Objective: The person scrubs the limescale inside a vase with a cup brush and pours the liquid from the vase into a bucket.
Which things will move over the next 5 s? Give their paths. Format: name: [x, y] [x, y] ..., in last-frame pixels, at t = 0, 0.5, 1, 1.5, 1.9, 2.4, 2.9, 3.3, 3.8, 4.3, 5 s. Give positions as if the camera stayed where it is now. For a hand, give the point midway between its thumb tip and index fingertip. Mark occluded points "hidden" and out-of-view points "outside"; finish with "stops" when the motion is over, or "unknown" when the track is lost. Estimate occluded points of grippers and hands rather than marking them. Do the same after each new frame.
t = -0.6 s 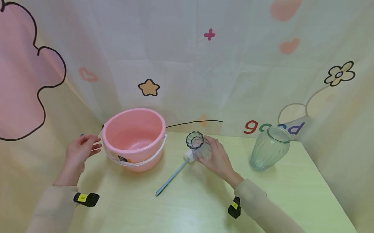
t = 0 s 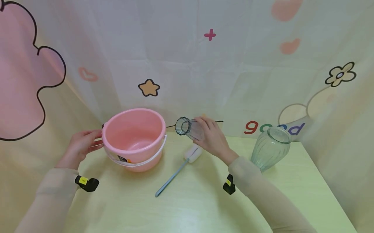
small purple-grey glass vase: [191, 129] [182, 118] [171, 110] [166, 107] [164, 107] [163, 108] [163, 109] [164, 113] [171, 108] [186, 107] [194, 122]
left hand: [108, 129] [110, 130] [110, 130] [110, 130] [110, 130] [110, 130] [110, 130] [110, 130] [109, 128] [125, 117] [180, 127]
right hand: [196, 129] [188, 118] [177, 111] [171, 110] [167, 113] [166, 115] [166, 114] [168, 114] [177, 110] [189, 110] [197, 123]

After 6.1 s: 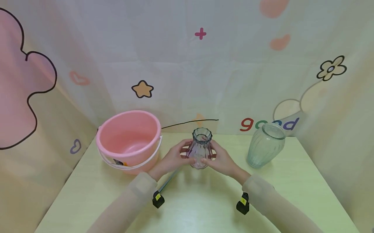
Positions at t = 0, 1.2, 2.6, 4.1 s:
small purple-grey glass vase: [200, 149] [222, 154] [227, 154] [228, 156]
left hand: [196, 148] [218, 152] [222, 152] [235, 138]
right hand: [202, 148] [222, 152] [229, 152] [261, 139]

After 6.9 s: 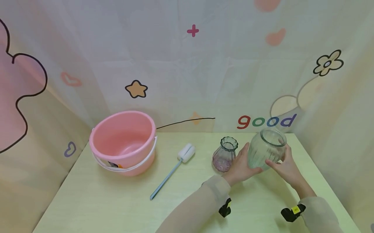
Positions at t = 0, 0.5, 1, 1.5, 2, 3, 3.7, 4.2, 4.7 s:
large pale green glass vase: [266, 149] [270, 156] [270, 160] [270, 161] [259, 161] [207, 165] [194, 167] stops
left hand: [252, 152] [257, 153] [260, 157] [259, 158] [249, 158] [202, 162] [189, 164] stops
right hand: [269, 148] [271, 153] [273, 158] [273, 158] [263, 157] [213, 160] [200, 161] stops

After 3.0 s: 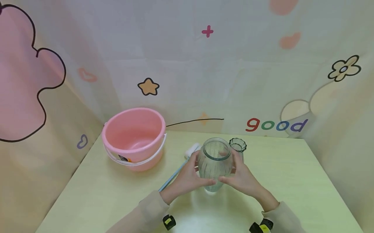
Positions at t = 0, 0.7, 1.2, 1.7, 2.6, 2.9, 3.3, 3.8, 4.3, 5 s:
large pale green glass vase: [215, 164] [201, 166] stops
cup brush with blue handle and white sponge: [178, 170] [178, 170] [178, 170] [178, 170] [178, 170] [178, 170] [180, 169] [181, 169] [181, 166] [187, 147]
left hand: [210, 162] [197, 163] [196, 164] [198, 164] [186, 166] [177, 172] [173, 178] [167, 181] [171, 172] [177, 145]
right hand: [221, 160] [208, 161] stops

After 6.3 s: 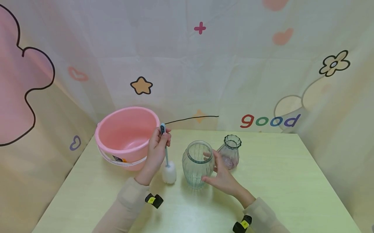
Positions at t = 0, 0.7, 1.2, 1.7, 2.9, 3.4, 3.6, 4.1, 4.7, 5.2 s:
cup brush with blue handle and white sponge: [167, 155] [167, 151] [166, 144] [167, 126] [195, 120] [197, 130] [198, 133] [198, 139] [199, 148] [200, 154]
left hand: [171, 131] [168, 128] [168, 119] [167, 99] [195, 88] [200, 100] [202, 104] [202, 111] unknown

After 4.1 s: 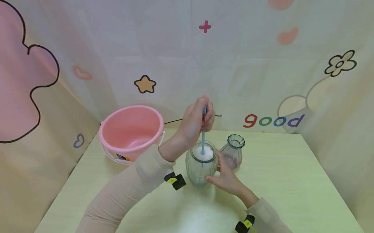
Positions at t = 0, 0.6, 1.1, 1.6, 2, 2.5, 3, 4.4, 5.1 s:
cup brush with blue handle and white sponge: [203, 138] [204, 147] [204, 154] [205, 159] [205, 159] [206, 158] [206, 148] [203, 158] [203, 157]
right hand: [208, 159] [208, 159] [208, 159] [209, 160] [209, 160] [209, 160] [207, 159] [206, 160] [209, 151]

